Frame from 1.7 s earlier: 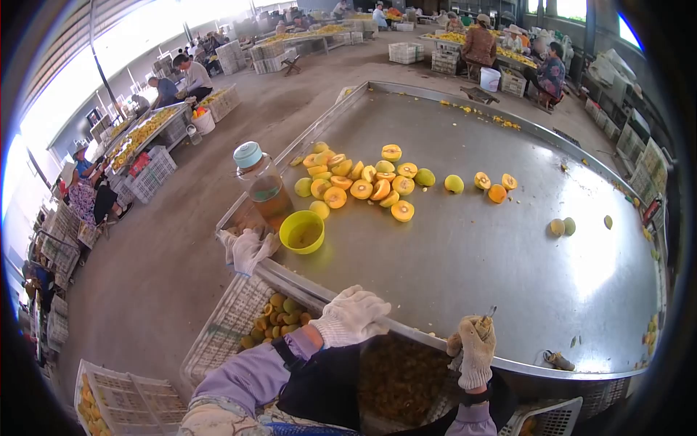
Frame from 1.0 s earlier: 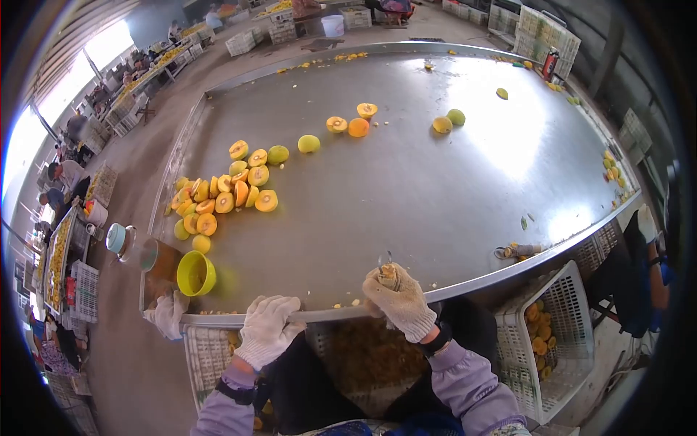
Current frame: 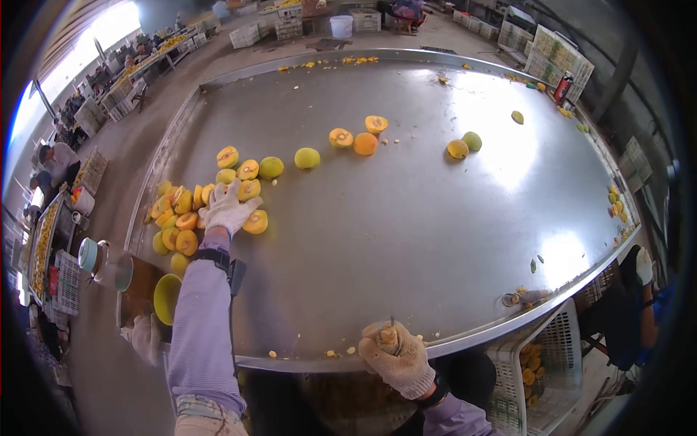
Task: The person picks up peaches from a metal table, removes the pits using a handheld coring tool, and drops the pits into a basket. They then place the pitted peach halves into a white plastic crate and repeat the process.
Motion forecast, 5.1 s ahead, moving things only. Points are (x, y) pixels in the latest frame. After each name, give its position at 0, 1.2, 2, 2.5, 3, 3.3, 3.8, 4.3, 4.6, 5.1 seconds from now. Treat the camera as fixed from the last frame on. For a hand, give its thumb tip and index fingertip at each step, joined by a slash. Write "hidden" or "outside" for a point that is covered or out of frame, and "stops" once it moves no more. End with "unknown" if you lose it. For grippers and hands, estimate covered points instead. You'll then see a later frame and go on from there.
metal loop coring tool: (389, 334) (395, 346) (387, 354) (384, 356) (382, 350) (381, 346) (379, 340) outside outside outside
yellow-green peach half: (307, 158) (307, 158) (307, 158) (307, 158) (339, 199) (362, 228) (322, 232) (284, 235) stops
yellow peach half: (376, 124) (376, 124) (383, 124) (379, 181) (390, 260) stops
left hand: (258, 202)/(233, 180) (279, 148)/(259, 146) (393, 138)/(381, 111) (372, 200)/(380, 170) (317, 166)/(306, 154) (364, 241)/(376, 213) (319, 336)/(319, 297) outside/(334, 433) outside outside
right hand: (362, 346)/(368, 341) (368, 349)/(368, 338) (364, 360)/(371, 343) (368, 358)/(373, 345) (366, 360)/(373, 355) (378, 360)/(379, 351) (373, 356)/(373, 342) outside outside outside

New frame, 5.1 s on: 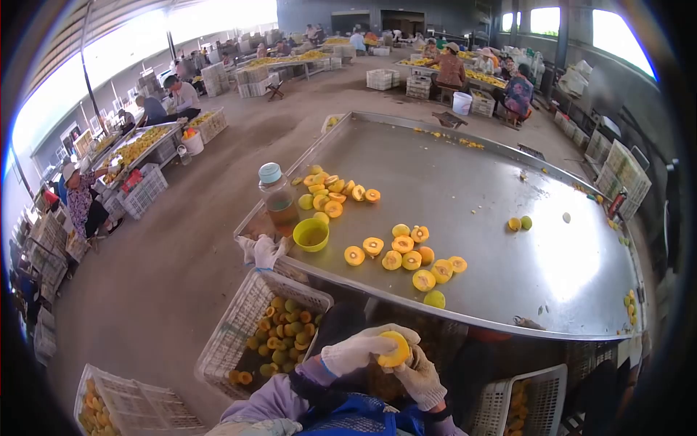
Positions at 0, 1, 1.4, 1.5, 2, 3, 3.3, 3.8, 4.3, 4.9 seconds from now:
metal loop coring tool: (414, 349) (406, 322) (411, 328) (416, 327) (436, 318) (424, 315) (413, 315) (417, 325) (427, 333) (433, 331)
yellow peach half: (393, 349) (403, 304) (413, 307) (417, 304) (403, 308) (404, 290) (408, 295) (424, 297) (437, 317) (443, 317)
left hand: (396, 340)/(413, 335) (391, 279)/(407, 280) (415, 293)/(422, 290) (416, 291)/(424, 285) (412, 312)/(413, 298) (398, 270)/(411, 269) (402, 274)/(412, 271) (415, 297)/(422, 278) (443, 303)/(452, 300) (443, 302)/(455, 309)
right hand: (392, 363)/(396, 346) (396, 334)/(407, 327) (391, 338)/(394, 334) (395, 334)/(398, 328) (416, 318)/(423, 309) (405, 325)/(415, 317) (402, 325)/(416, 319) (398, 331)/(400, 331) (418, 336)/(401, 345) (431, 345)/(410, 351)

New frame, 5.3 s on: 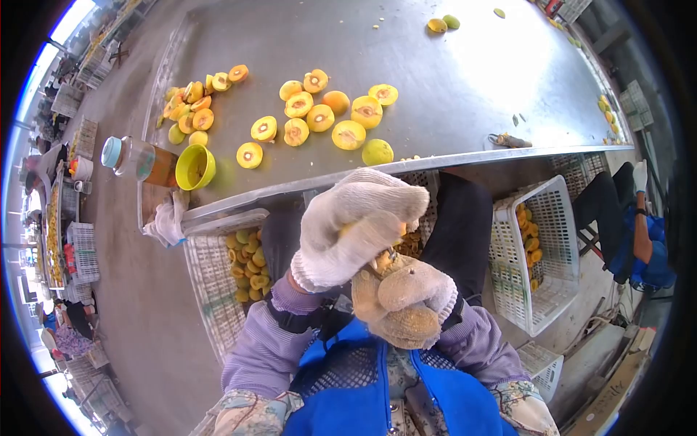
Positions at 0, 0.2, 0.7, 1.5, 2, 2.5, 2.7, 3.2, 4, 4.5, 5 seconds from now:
metal loop coring tool: (386, 259) (380, 249) (369, 249) (373, 230) (348, 234) (352, 234) (352, 232) (335, 237) (351, 246) (377, 248) (372, 252)
yellow peach half: (394, 230) (380, 225) (371, 226) hidden hidden hidden hidden hidden hidden hidden hidden
yellow peach half: (249, 155) (249, 155) (249, 155) (256, 154) (305, 188) (313, 200) (310, 200) (307, 217) (339, 217) (357, 221) (374, 226)
left hand: (389, 217)/(411, 200) (353, 183)/(389, 181) (344, 180)/(386, 183) (256, 151)/(237, 149) (303, 189)/(303, 150) (314, 200)/(296, 162) (296, 182)/(305, 162) (248, 184)/(311, 173) (320, 225)/(343, 173) (370, 202)/(373, 169) (348, 199)/(388, 188)
right hand: (395, 288)/(364, 299) (387, 281)/(361, 294) (377, 278)/(354, 295) (359, 259)/(361, 263) (335, 254)/(341, 253) (335, 252)/(340, 243) (338, 258)/(344, 250) (324, 265)/(333, 251) (332, 279)/(331, 269) (354, 280)/(357, 278) (359, 284)/(352, 292)

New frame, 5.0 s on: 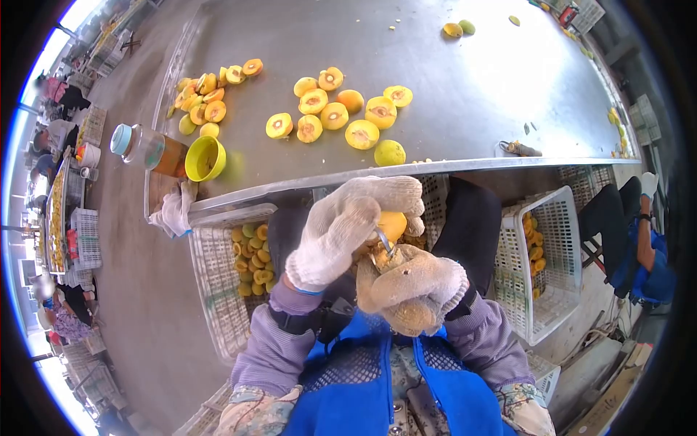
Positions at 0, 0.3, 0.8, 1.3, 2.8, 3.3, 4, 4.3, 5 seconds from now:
metal loop coring tool: (386, 252) (375, 261) (374, 261) (384, 248) (365, 225) (388, 239) (400, 250) (387, 262) (382, 245)
large yellow peach half: (362, 134) (362, 134) (362, 134) (362, 134) (332, 210) (386, 201) (403, 221) (403, 225) hidden
left hand: (367, 198)/(404, 189) (363, 213)/(394, 199) (367, 208)/(402, 201) (267, 186)/(255, 175) (292, 181)/(334, 159) (372, 176)/(386, 163) (379, 170)/(413, 180) (385, 205)/(415, 184) (362, 176)/(363, 159)
right hand: (371, 283)/(363, 291) (373, 295)/(359, 298) (379, 305)/(362, 311) (376, 277)/(383, 284) (349, 254)/(364, 232) (363, 268)/(364, 264) (407, 290)/(378, 297) (394, 303)/(367, 308) (373, 276)/(369, 280)

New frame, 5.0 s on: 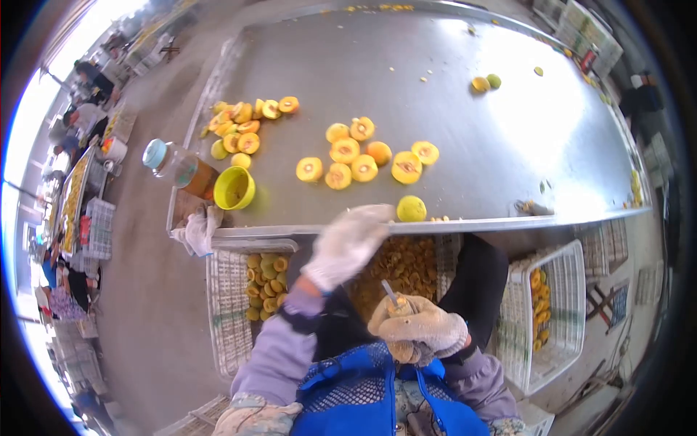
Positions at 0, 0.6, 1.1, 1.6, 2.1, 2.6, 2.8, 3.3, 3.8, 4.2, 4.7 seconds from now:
metal loop coring tool: (395, 300) (409, 283) (398, 278) (392, 290) (376, 303) (375, 309) (372, 310) (363, 309) stops
left hand: (384, 232)/(387, 217) (394, 215)/(393, 190) (393, 213)/(387, 185) (395, 211)/(385, 185) (396, 213)/(383, 186) (358, 181)/(348, 165) (330, 186)/(326, 171) (355, 212)/(337, 193) stops
right hand: (384, 326)/(380, 329) (399, 300)/(391, 301) (386, 297)/(382, 300) (379, 308)/(376, 309) (365, 328)/(365, 327) (361, 331)/(379, 330) (358, 334)/(372, 333) (350, 329)/(353, 327) stops

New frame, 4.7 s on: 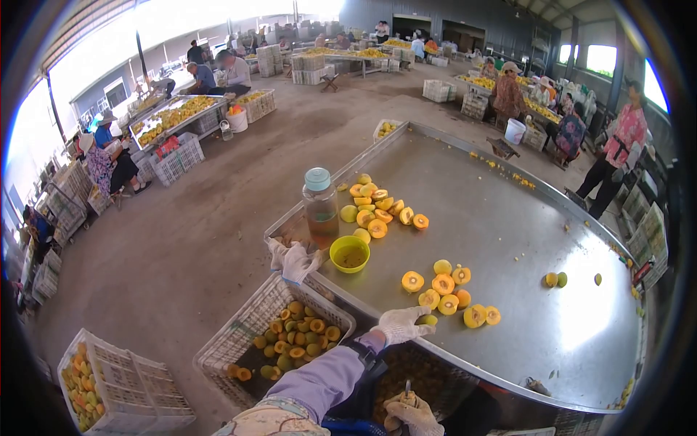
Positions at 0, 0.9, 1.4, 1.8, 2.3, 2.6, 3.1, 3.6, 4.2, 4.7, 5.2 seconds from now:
metal loop coring tool: (408, 393) (412, 392) (411, 396) (408, 397) (445, 377) (438, 376) (442, 385) (439, 400) (447, 407) (445, 406) (439, 383)
green-skinned peach half: (428, 319) (428, 319) (428, 319) (428, 319) (437, 340) (439, 357) (451, 365) (457, 384) (467, 386) (421, 353) hidden
left hand: (433, 331)/(426, 310) (433, 329)/(426, 310) (433, 325)/(426, 307) (433, 325)/(426, 307) (430, 327)/(440, 323) (437, 331)/(454, 337) (457, 358)/(461, 344) (468, 369)/(469, 365) (474, 383)/(481, 370) (430, 326)/(435, 333) (435, 296)/(431, 281)
right hand: (392, 402)/(391, 404) (397, 399)/(396, 402) (394, 403)/(394, 404) (392, 404)/(390, 405) (427, 385)/(427, 385) (421, 385)/(431, 379) (425, 394)/(420, 393) (424, 409)/(418, 417) (437, 426)/(422, 427) (430, 429)/(421, 429) (423, 395)/(421, 397)

